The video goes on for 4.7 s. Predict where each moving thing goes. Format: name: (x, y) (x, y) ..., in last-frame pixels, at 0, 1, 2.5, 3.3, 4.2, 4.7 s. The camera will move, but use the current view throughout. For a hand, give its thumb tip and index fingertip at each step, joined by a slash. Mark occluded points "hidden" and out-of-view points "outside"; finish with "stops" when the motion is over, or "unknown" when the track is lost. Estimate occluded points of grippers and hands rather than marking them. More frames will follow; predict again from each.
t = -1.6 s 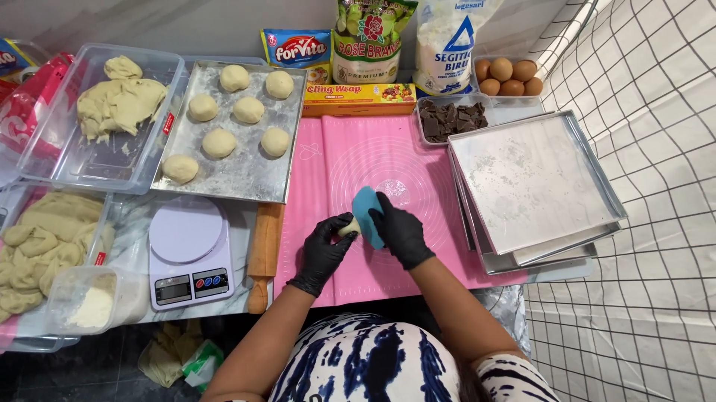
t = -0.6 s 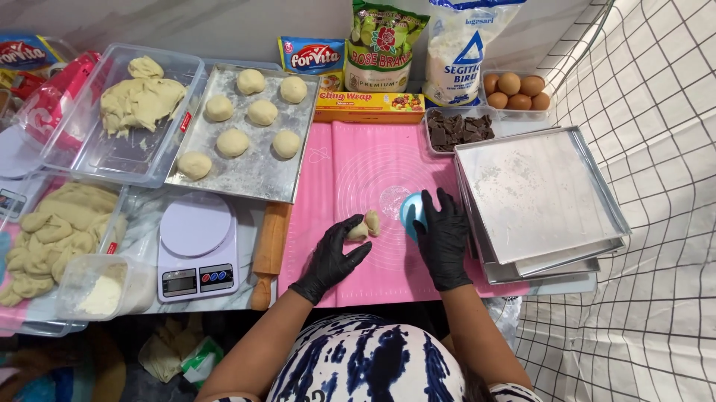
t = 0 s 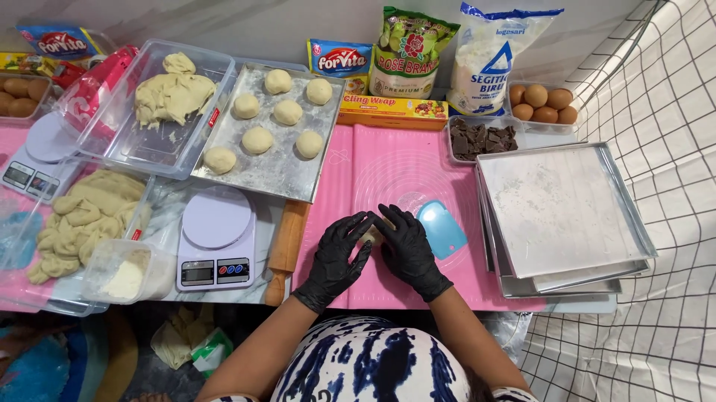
small dough ball: (377, 232) (390, 231) (370, 234) (372, 238) stops
small dough piece: (366, 238) (372, 235) (377, 258) (159, 103) hidden hidden
left hand: (368, 243)/(376, 218) (378, 247)/(375, 217) (378, 266)/(373, 246) (164, 112)/(154, 90) (205, 126)/(203, 101) (355, 271)/(355, 244)
right hand: (381, 246)/(371, 216) (385, 238)/(386, 216) (377, 271)/(382, 239) (378, 248)/(375, 226) (368, 250)/(367, 230) (368, 253)/(371, 223)

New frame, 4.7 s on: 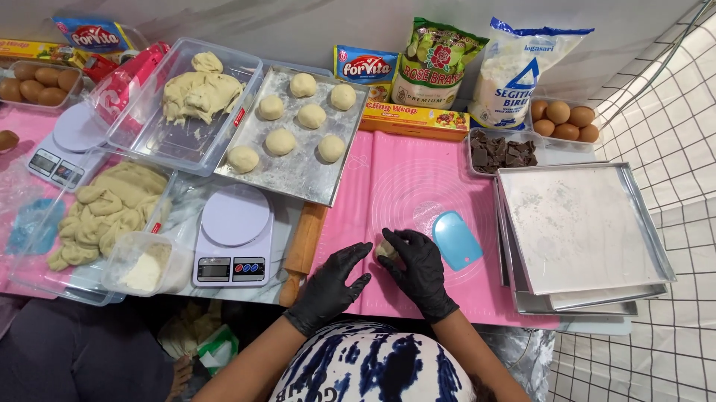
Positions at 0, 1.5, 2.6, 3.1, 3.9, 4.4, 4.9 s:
small dough ball: (386, 249) (399, 254) (387, 260) (382, 269) (379, 267) (382, 264) (390, 263)
left hand: (368, 277)/(369, 249) (383, 272)/(378, 234) (391, 262)/(390, 241) (380, 265)/(381, 251) (378, 263)/(379, 251) (383, 261)/(385, 243) (369, 242)/(376, 223)
right hand: (380, 259)/(385, 229) (387, 263)/(395, 234) (379, 269)/(389, 244) (393, 269)/(387, 247) (385, 266)/(382, 248) (398, 264)/(398, 236) (383, 266)/(387, 240)

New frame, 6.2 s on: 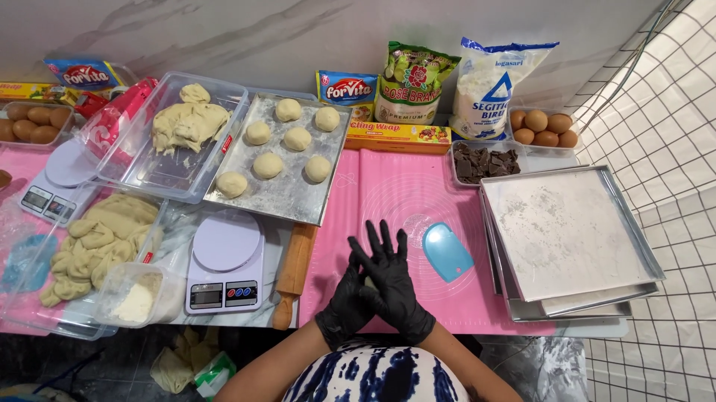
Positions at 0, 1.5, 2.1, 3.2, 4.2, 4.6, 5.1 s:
small dough ball: (370, 284) (347, 267) (386, 250) (393, 244) (392, 249) (391, 250) (367, 237)
lavender digital kitchen scale: (226, 261) (226, 261) (226, 261) (226, 261) (241, 255) (241, 266) (232, 268)
left hand: (348, 273)/(365, 249) (353, 268)/(346, 243) (256, 303)/(245, 279) (238, 283)/(211, 262) (274, 241)/(226, 211) (275, 254)/(227, 219) (215, 262)/(212, 240)
right hand: (357, 290)/(349, 240) (346, 279)/(350, 236) (382, 258)/(382, 232) (388, 250)/(386, 228) (387, 254)/(387, 230) (386, 256)/(387, 231) (365, 242)/(363, 217)

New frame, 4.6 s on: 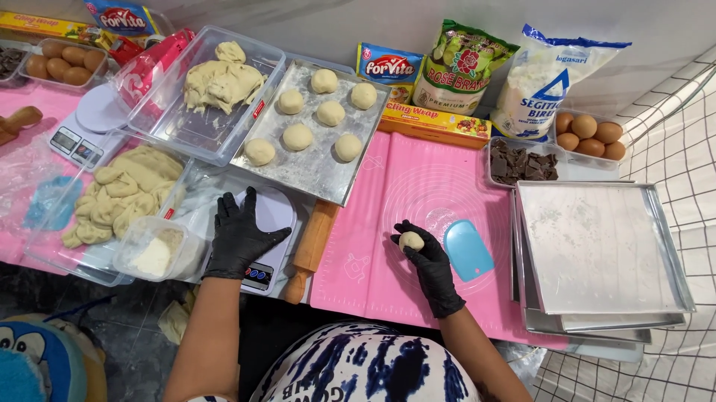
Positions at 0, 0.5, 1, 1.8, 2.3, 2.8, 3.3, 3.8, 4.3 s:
blue plastic dough scraper: (469, 250) (469, 250) (469, 250) (469, 250) (469, 250) (469, 250) (457, 242) stops
small dough ball: (411, 242) (390, 227) (286, 231) (251, 216) stops
left hand: (293, 230)/(249, 188) (235, 231)/(235, 209) (298, 246)/(288, 214) (252, 214)/(242, 199) (215, 201)/(206, 188) (218, 201)/(208, 190) (195, 165)/(183, 154) (193, 133)/(167, 129) (167, 153)/(163, 150)
right hand: (404, 247)/(409, 222) (387, 232)/(387, 205) (307, 257)/(297, 202) (413, 241)/(409, 213) (416, 237)/(410, 212) (415, 241)/(411, 217) (442, 259)/(459, 229) (443, 261)/(466, 230) (441, 261)/(466, 231)

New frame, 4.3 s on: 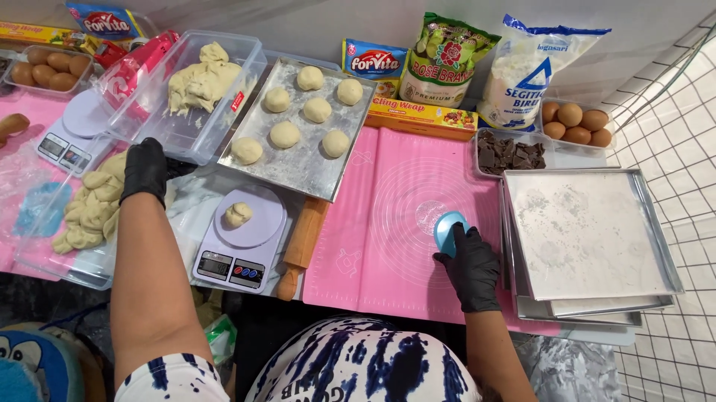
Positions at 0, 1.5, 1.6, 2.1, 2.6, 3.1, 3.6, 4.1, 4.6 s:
blue plastic dough scraper: (450, 233) hidden hidden (481, 199) (425, 255) (397, 251) (395, 259) (392, 266) (400, 259)
clear rectangular plastic dough container: (188, 95) (388, 261) (387, 263) (396, 270) (391, 259) (398, 256) stops
large lump of dough: (204, 86) (412, 253) (407, 254) (408, 264) (407, 242) (409, 237) stops
left hand: (157, 157)/(153, 154) (304, 269)/(302, 248) (310, 272)/(303, 249) (321, 282)/(311, 246) (338, 264)/(331, 244) (365, 280)/(366, 255) (378, 287)/(373, 261) (376, 283)/(370, 258) (377, 286)/(364, 268)
right hand: (434, 255)/(457, 224) (447, 225)/(468, 192) (451, 224)/(469, 189) (478, 197)/(489, 171) (425, 248)/(425, 223) (403, 253)/(392, 227) (388, 253)/(375, 235) (393, 256)/(395, 237) (374, 248)/(379, 234)

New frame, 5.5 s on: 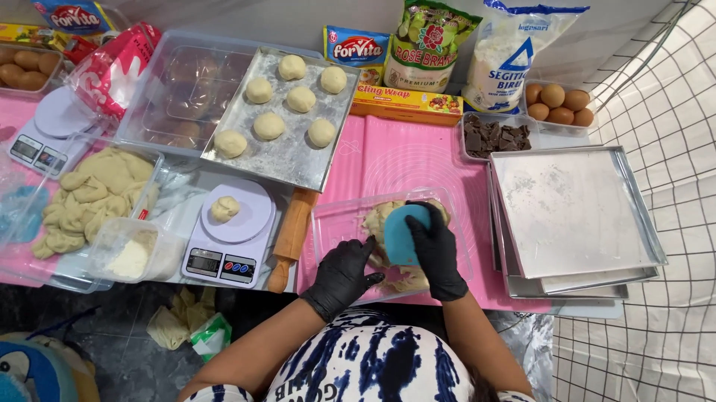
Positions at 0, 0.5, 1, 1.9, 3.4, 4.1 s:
blue plastic dough scraper: (405, 234) (416, 233) (418, 233) (414, 233) (412, 236) (389, 248)
thin scrap of dough: hidden (373, 264) (357, 259) (219, 214) stops
left hand: (380, 278)/(372, 239) (377, 272)/(370, 263) (357, 266)/(350, 255) (230, 227)/(219, 201) (321, 240)/(322, 219) (373, 270)/(374, 256)
right hand: (404, 217)/(416, 205) (423, 213)/(436, 202) (424, 212)/(438, 202) (421, 213)/(434, 201) (414, 219)/(425, 205) (389, 242)/(388, 222)

